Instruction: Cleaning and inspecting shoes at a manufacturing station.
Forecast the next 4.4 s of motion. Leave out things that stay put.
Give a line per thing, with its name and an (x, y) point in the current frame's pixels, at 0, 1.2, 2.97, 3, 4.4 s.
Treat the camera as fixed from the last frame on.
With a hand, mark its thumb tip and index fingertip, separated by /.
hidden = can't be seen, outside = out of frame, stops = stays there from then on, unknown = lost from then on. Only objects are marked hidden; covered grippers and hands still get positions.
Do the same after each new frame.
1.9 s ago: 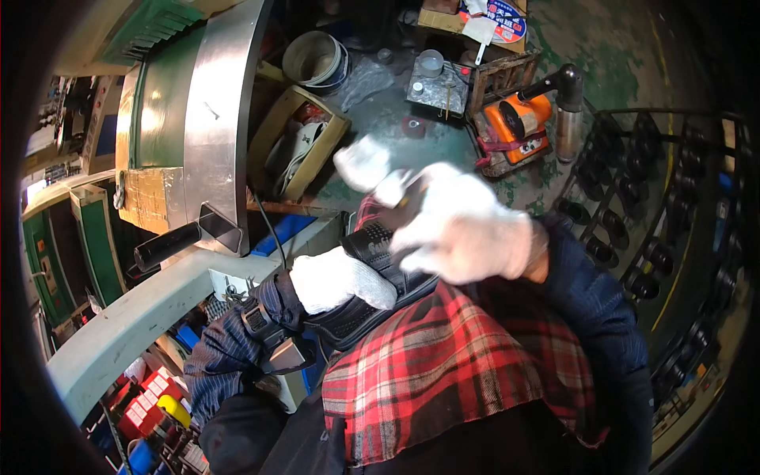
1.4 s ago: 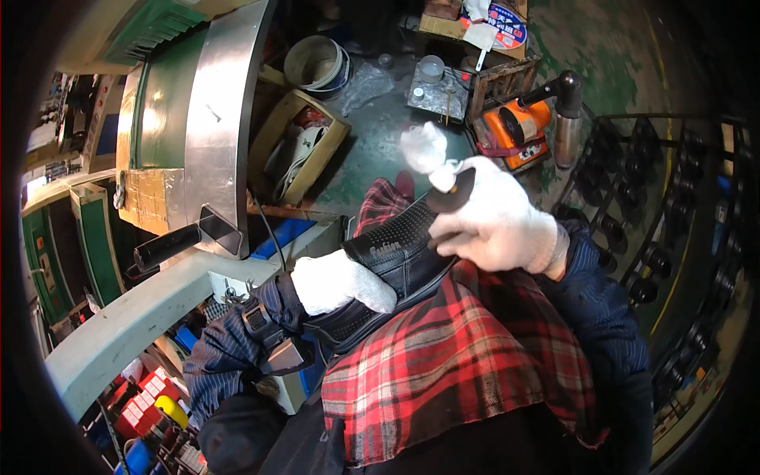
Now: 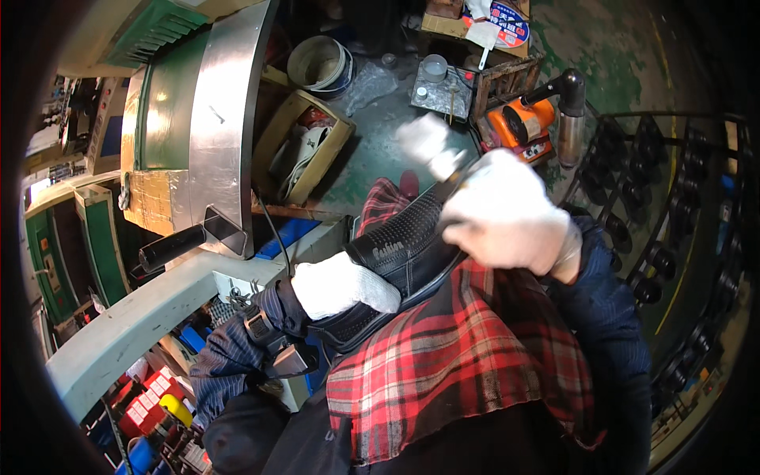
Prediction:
black leather slip-on shoe: (394, 259) (388, 216) (470, 158) (470, 157) (496, 232)
wooden stick with white cloth swab: (446, 169) (441, 193) (534, 157) (533, 156) (574, 228)
small gray cleaning pad: (451, 223) (456, 256) hidden hidden hidden
left hand: (381, 312)/(400, 300) (358, 138)/(412, 135) (434, 304)/(436, 277) (444, 311)/(441, 278) (437, 256)/(445, 145)
right hand: (456, 234)/(458, 222) (458, 280)/(434, 278) (516, 114)/(488, 104) (517, 112)/(488, 100) (588, 206)/(576, 198)

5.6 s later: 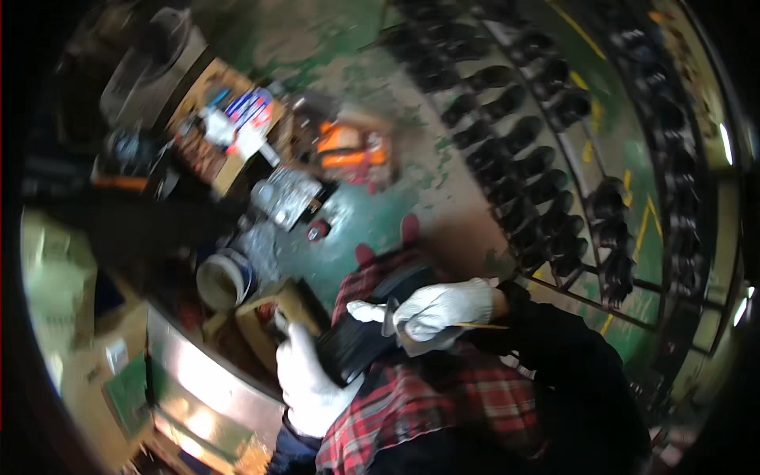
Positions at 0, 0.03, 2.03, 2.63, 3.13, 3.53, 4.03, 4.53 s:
black leather slip-on shoe: (370, 327) (370, 328) (432, 232) (426, 163) (412, 170) (409, 157) (407, 170) (408, 169)
wooden stick with white cloth swab: (392, 317) (397, 307) (526, 189) (448, 115) (419, 113) (420, 102) (416, 119) (416, 112)
small gray cleaning pad: (418, 342) (424, 334) (501, 214) (442, 125) (418, 128) (421, 115) (409, 126) (410, 121)
left hand: (360, 372)/(295, 323) (359, 370)/(295, 321) (392, 267)/(408, 260) (391, 180)/(411, 174) (388, 218)/(392, 215) (386, 199)/(399, 189) (402, 210)/(410, 199) (403, 211)/(413, 201)
right hand: (422, 324)/(412, 342) (420, 324)/(411, 341) (503, 213)/(487, 202) (441, 115)/(434, 121) (417, 121)/(409, 121) (419, 108)/(410, 113) (408, 118)/(404, 123) (408, 114)/(403, 119)

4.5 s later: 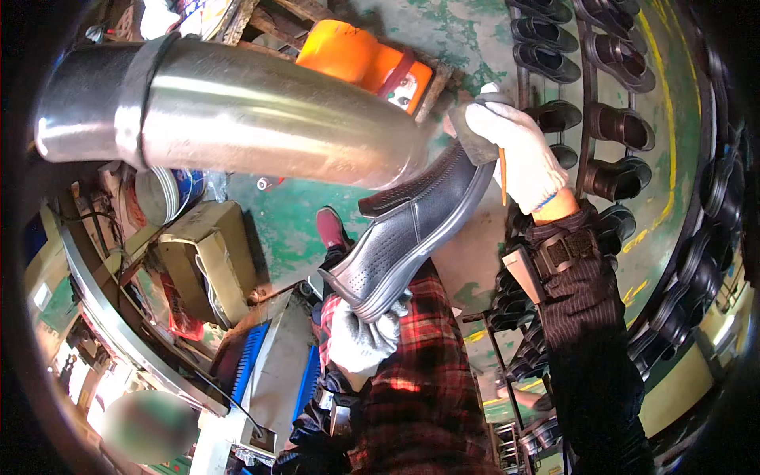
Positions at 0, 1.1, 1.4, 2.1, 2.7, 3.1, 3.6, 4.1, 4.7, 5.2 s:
black leather slip-on shoe: (406, 232) outside outside outside outside outside (161, 470) (171, 463) hidden outside
wooden stick with white cloth swab: (496, 125) hidden hidden outside outside hidden outside outside hidden (475, 455)
small gray cleaning pad: (474, 134) hidden hidden outside outside hidden outside outside hidden hidden
left hand: (361, 288)/(389, 275) outside outside outside outside outside outside outside outside outside

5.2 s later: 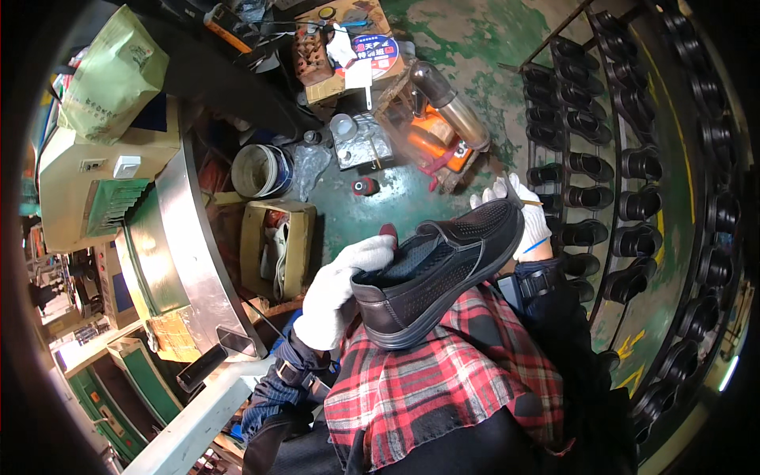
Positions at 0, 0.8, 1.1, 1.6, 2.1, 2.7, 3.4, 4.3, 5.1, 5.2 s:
black leather slip-on shoe: (437, 271) (423, 283) (418, 286) (418, 287) (417, 298) (433, 283) (427, 271) (416, 303) (620, 320) (616, 318)
wooden stick with white cloth swab: (520, 199) (469, 198) (471, 199) (457, 194) (433, 210) (494, 212) (537, 184) (513, 269) (544, 423) (541, 425)
small gray cleaning pad: hidden (449, 255) (446, 258) (439, 252) (418, 281) hidden hidden hidden (527, 416) (525, 417)
left hand: (362, 276)/(386, 256) (394, 312)/(418, 292) (394, 312)/(418, 295) (394, 316)/(420, 297) (395, 316)/(421, 300) (388, 299)/(411, 274) (366, 317)/(366, 244) (343, 301)/(370, 292) (617, 305)/(613, 315) (607, 305)/(604, 311)
right hand: (515, 175)/(506, 181) (431, 271)/(432, 256) (431, 263)/(431, 249) (430, 268)/(430, 256) (425, 280)/(426, 269) (484, 215)/(475, 209) (547, 190)/(528, 183) (498, 268)/(496, 261) (528, 414)/(530, 418) (526, 415)/(529, 419)

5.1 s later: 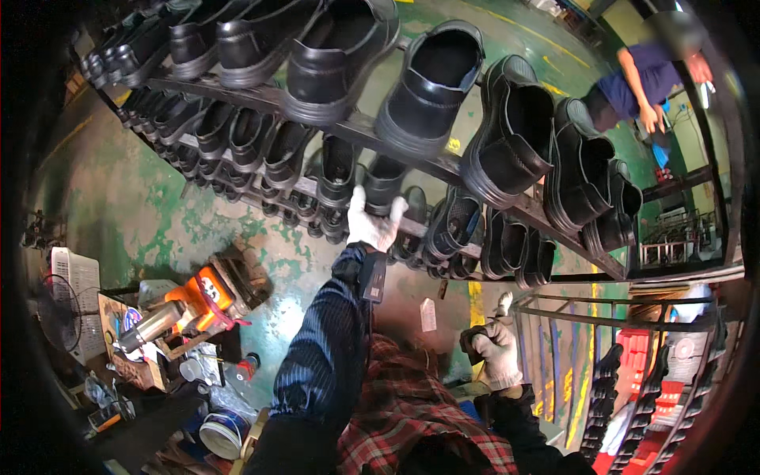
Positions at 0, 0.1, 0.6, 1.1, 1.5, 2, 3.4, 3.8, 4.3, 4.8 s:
black leather slip-on shoe: (385, 180) (391, 179) (191, 344) stops
black leather slip-on shoe: (452, 226) (452, 226) (453, 222) (225, 451) outside outside (232, 468) (226, 473) outside (234, 474)
wooden stick with white cloth swab: (501, 316) (509, 313) (476, 227) (237, 402) (184, 431) (180, 441) (223, 466) (184, 444) (168, 424) (174, 426)
small gray cleaning pad: (473, 342) (480, 338) (390, 397) (264, 446) (214, 459) (221, 473) (234, 472) (194, 449) (204, 451) (211, 455)
left hand: (362, 184)/(385, 185) (365, 196)/(381, 195) (374, 300)/(381, 296) (248, 458)/(232, 426) outside/(235, 470) outside/(237, 468) (202, 443)/(195, 435) (198, 448)/(193, 441) (229, 468)/(228, 460) (237, 463)/(237, 457)
right hand: (473, 339)/(480, 339) (479, 334)/(487, 334) (447, 256)/(454, 248) (267, 454)/(259, 443) (212, 461)/(209, 456) (221, 474)/(214, 466) (230, 471)/outside (186, 449)/(199, 446) (210, 452)/(201, 452) (214, 454)/(209, 457)

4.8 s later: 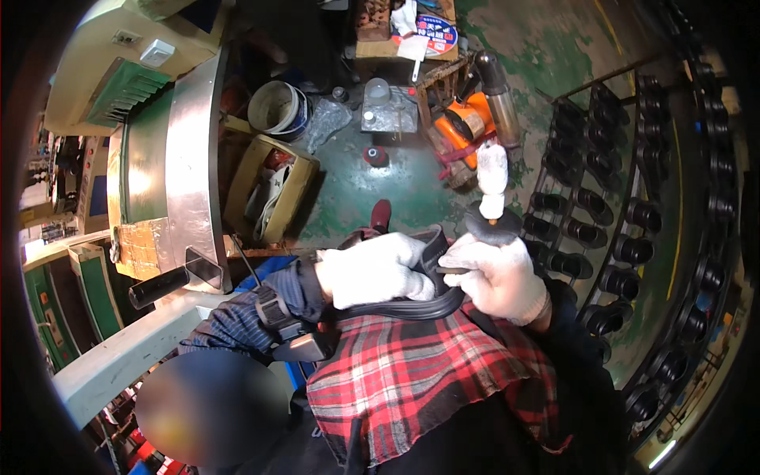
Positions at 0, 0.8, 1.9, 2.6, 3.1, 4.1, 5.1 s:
black leather slip-on shoe: (401, 287) (410, 306) (398, 301) (404, 282) (401, 294) (410, 260) (425, 253)
wooden stick with white cloth swab: (492, 209) (470, 201) (470, 191) (472, 183) (459, 182) (475, 179) (474, 165)
small gray cleaning pad: (452, 271) hidden (437, 269) (435, 264) (428, 272) (463, 242) hidden
left hand: (422, 292)/(428, 288) (436, 296)/(439, 290) (432, 301)/(441, 296) (419, 315)/(427, 297) (420, 324)/(427, 302) (391, 324)/(407, 297) (381, 344)/(420, 285)
right hand: (451, 274)/(442, 262) (436, 266)/(432, 261) (436, 275)/(432, 263) (431, 268)/(428, 249) (429, 285)/(432, 265) (460, 247)/(451, 232) (495, 158)/(470, 152)

